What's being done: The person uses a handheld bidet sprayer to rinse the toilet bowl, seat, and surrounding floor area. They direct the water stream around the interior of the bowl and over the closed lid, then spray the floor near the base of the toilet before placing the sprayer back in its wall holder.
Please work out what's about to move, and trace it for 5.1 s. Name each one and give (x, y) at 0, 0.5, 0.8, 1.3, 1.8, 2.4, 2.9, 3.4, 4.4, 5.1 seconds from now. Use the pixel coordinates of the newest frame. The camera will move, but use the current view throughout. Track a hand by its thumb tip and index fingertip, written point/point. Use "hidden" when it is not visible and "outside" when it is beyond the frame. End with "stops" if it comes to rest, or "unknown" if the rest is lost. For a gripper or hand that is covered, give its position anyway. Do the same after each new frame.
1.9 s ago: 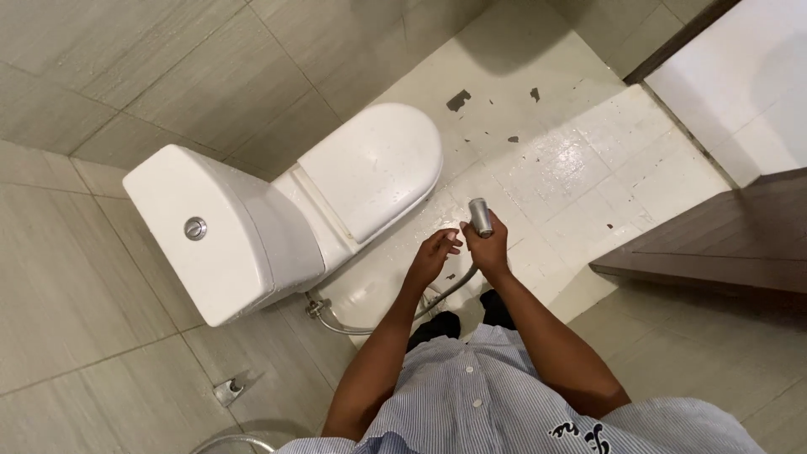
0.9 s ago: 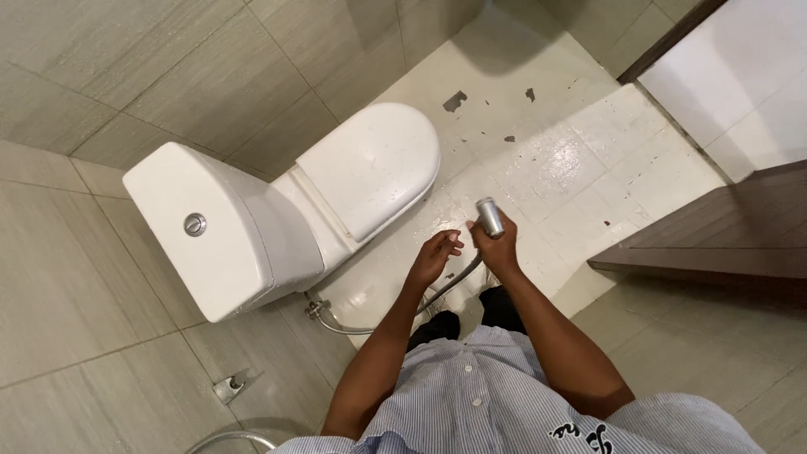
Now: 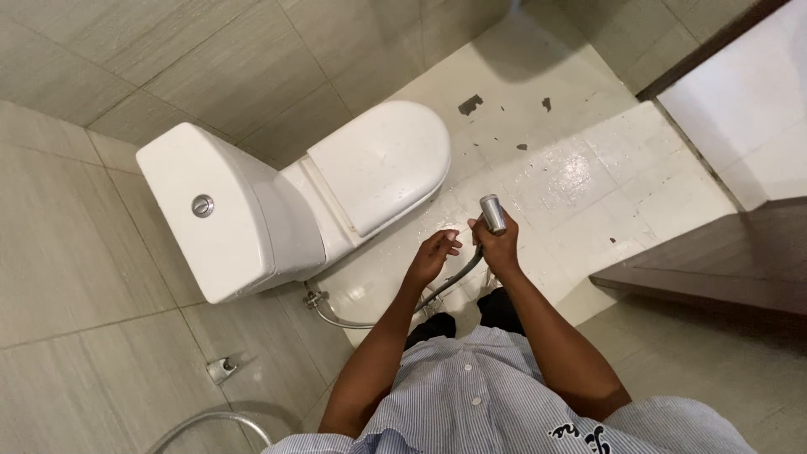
chrome handheld bidet sprayer with hose: (493, 216) (490, 199) (473, 202) (460, 204) (468, 197) (449, 201) (438, 199) (456, 180) (440, 192) (451, 210)
left hand: (452, 234)/(459, 234) (463, 218)/(470, 218) (460, 222)/(466, 217) (449, 224)/(456, 218) (444, 229)/(449, 225) (437, 227)/(443, 226) (424, 231)/(432, 228) (445, 206)/(451, 202) (418, 232)/(424, 226) (429, 239)/(435, 233)
right hand: (470, 220)/(478, 222) (473, 210)/(478, 206) (458, 220)/(464, 215) (445, 223)/(453, 217) (447, 211)/(456, 209) (432, 218)/(435, 210) (422, 214)/(429, 211) (444, 197)/(447, 192) (422, 209)/(431, 206) (433, 227)/(439, 222)

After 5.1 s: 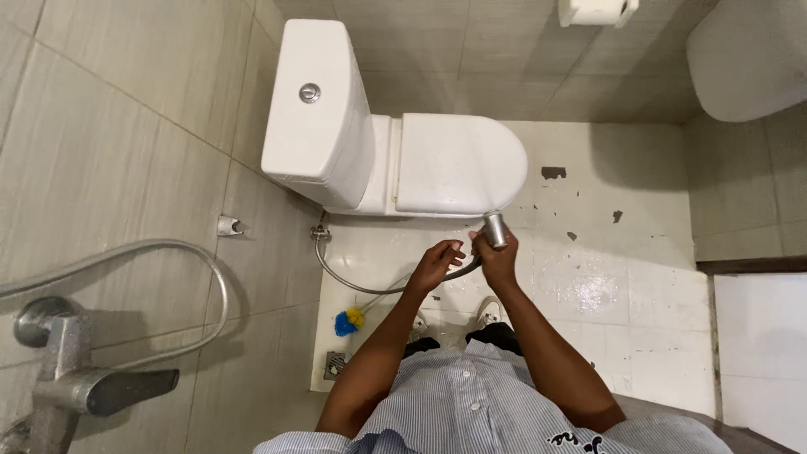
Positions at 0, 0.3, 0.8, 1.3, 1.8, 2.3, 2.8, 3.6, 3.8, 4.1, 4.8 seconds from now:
chrome handheld bidet sprayer with hose: (496, 231) (485, 234) (478, 233) (479, 227) (485, 223) (497, 226) (509, 238) (486, 251) (486, 252) (501, 250) (505, 251)
left hand: (457, 244)/(463, 244) (452, 247)/(458, 249) (457, 244)/(461, 249) (454, 247)/(456, 250) (452, 243)/(457, 245) (450, 250)/(454, 251) (452, 261)/(457, 261) (446, 266)/(451, 267) (446, 266)/(451, 267) stops
right hand: (471, 234)/(479, 234) (462, 238)/(468, 235) (458, 241)/(465, 239) (458, 232)/(465, 232) (463, 228)/(469, 221) (472, 230)/(480, 233) (485, 239)/(493, 244) (464, 255)/(473, 259) (465, 257)/(474, 261) (478, 251)/(484, 255) (482, 252)/(491, 257)

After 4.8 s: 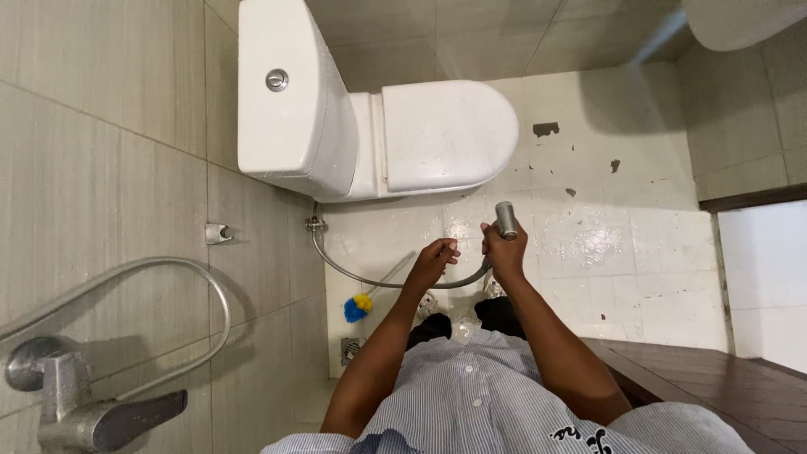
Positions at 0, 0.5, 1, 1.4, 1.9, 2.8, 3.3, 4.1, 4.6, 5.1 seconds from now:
chrome handheld bidet sprayer with hose: (506, 221) (505, 222) (486, 212) (494, 200) (536, 207) (560, 204) (568, 199) (548, 249) (560, 266) (566, 276)
left hand: (453, 244)/(458, 244) (452, 247)/(456, 247) (448, 242)/(452, 243) (447, 235)/(452, 234) (460, 240)/(465, 238) (490, 227)/(493, 227) (495, 223)/(498, 223) (486, 238)/(489, 239) (498, 258)/(500, 258) (497, 259)/(497, 258)
right hand: (482, 224)/(491, 229) (480, 226)/(488, 228) (465, 219)/(471, 214) (469, 204)/(477, 206) (508, 206)/(517, 211) (533, 203)/(544, 206) (540, 196)/(552, 197) (526, 237)/(533, 245) (536, 253)/(543, 262) (545, 258)/(551, 267)

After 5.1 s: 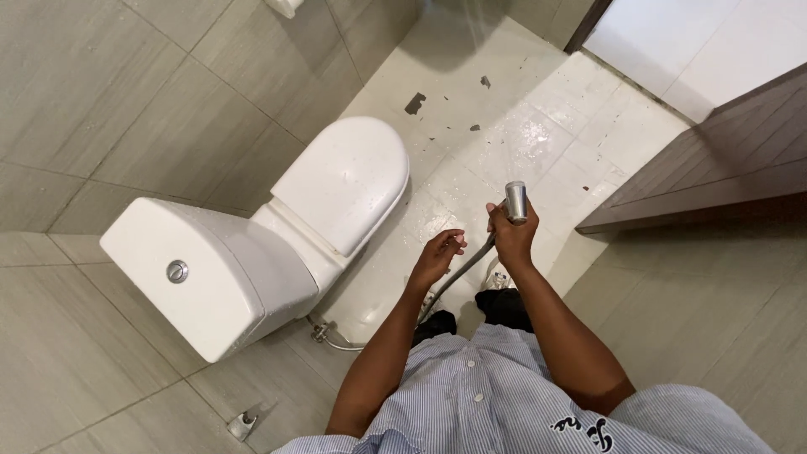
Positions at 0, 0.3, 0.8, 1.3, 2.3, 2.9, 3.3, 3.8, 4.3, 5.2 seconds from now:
chrome handheld bidet sprayer with hose: (516, 203) (506, 206) (483, 211) (502, 211) (465, 213) (434, 189) (438, 184) (408, 226) (416, 225) (413, 194)
left hand: (461, 237)/(463, 233) (458, 236)/(461, 233) (451, 238)/(455, 236) (455, 240)/(460, 237) (452, 242)/(454, 242) (434, 228)/(435, 222) (436, 227)/(438, 221) (415, 253)/(417, 245) (415, 265)/(413, 255) (403, 251)/(404, 244)
right hand: (489, 205)/(500, 207) (482, 209)/(490, 209) (461, 222)/(471, 222) (478, 215)/(487, 214) (446, 225)/(453, 223) (418, 208)/(426, 207) (422, 206)/(431, 205) (396, 257)/(400, 250) (399, 258)/(405, 254) (398, 227)/(405, 223)

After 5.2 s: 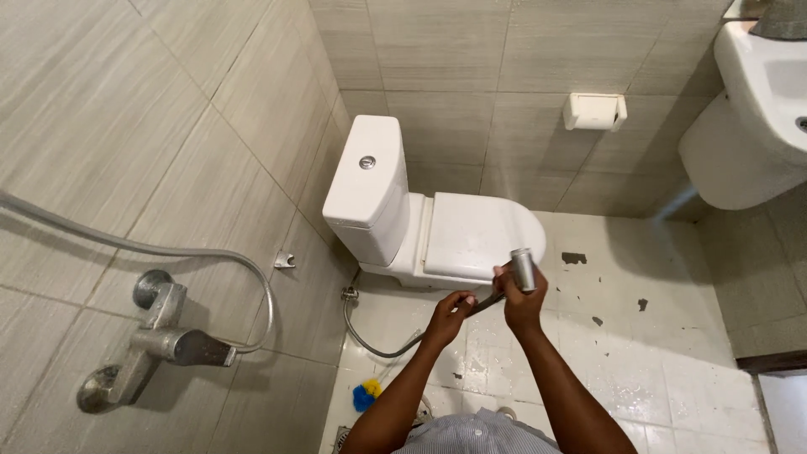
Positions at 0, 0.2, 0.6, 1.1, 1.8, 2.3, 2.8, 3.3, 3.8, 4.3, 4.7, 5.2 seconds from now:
chrome handheld bidet sprayer with hose: (523, 271) (515, 273) (518, 264) (503, 259) (496, 259) (494, 242) (502, 241) (502, 223) (489, 211) (508, 208) stops
left hand: (471, 298)/(475, 298) (472, 301)/(475, 298) (471, 300)/(474, 298) (476, 299)/(478, 298) (486, 308)/(486, 296) (484, 292)/(483, 279) (488, 286)/(487, 274) (487, 274)/(488, 260) (483, 266)/(480, 252) (492, 257)/(489, 247) stops
right hand: (498, 269)/(503, 273) (491, 270)/(497, 273) (494, 263)/(500, 268) (478, 262)/(484, 255) (475, 262)/(483, 260) (473, 247)/(481, 248) (478, 243)/(487, 244) (478, 226)/(488, 230) (466, 214)/(477, 219) (483, 206)/(493, 210) (477, 209)/(487, 213) (477, 210)/(488, 215)

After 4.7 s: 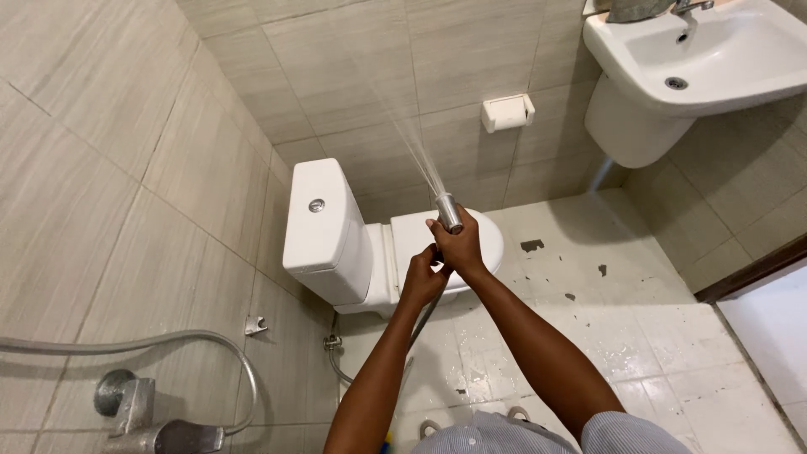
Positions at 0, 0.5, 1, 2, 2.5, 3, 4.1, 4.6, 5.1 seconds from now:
chrome handheld bidet sprayer with hose: (450, 214) (451, 214) (450, 216) (462, 217) (455, 222) (459, 231) (478, 236) (475, 241) (455, 238)
left hand: (453, 264)/(449, 256) (453, 266)/(449, 260) (457, 268)/(451, 265) (454, 267)/(451, 257) (459, 271)/(455, 268) (458, 278)/(456, 270) (461, 277)/(459, 264) (456, 280)/(453, 260) (456, 287)/(454, 266)
right hand: (428, 222)/(438, 223) (428, 223)/(439, 224) (428, 227)/(438, 227) (437, 223)/(448, 226) (433, 231)/(443, 230) (435, 238)/(446, 241) (452, 235)/(462, 240) (447, 239)/(456, 243) (430, 243)/(441, 243)

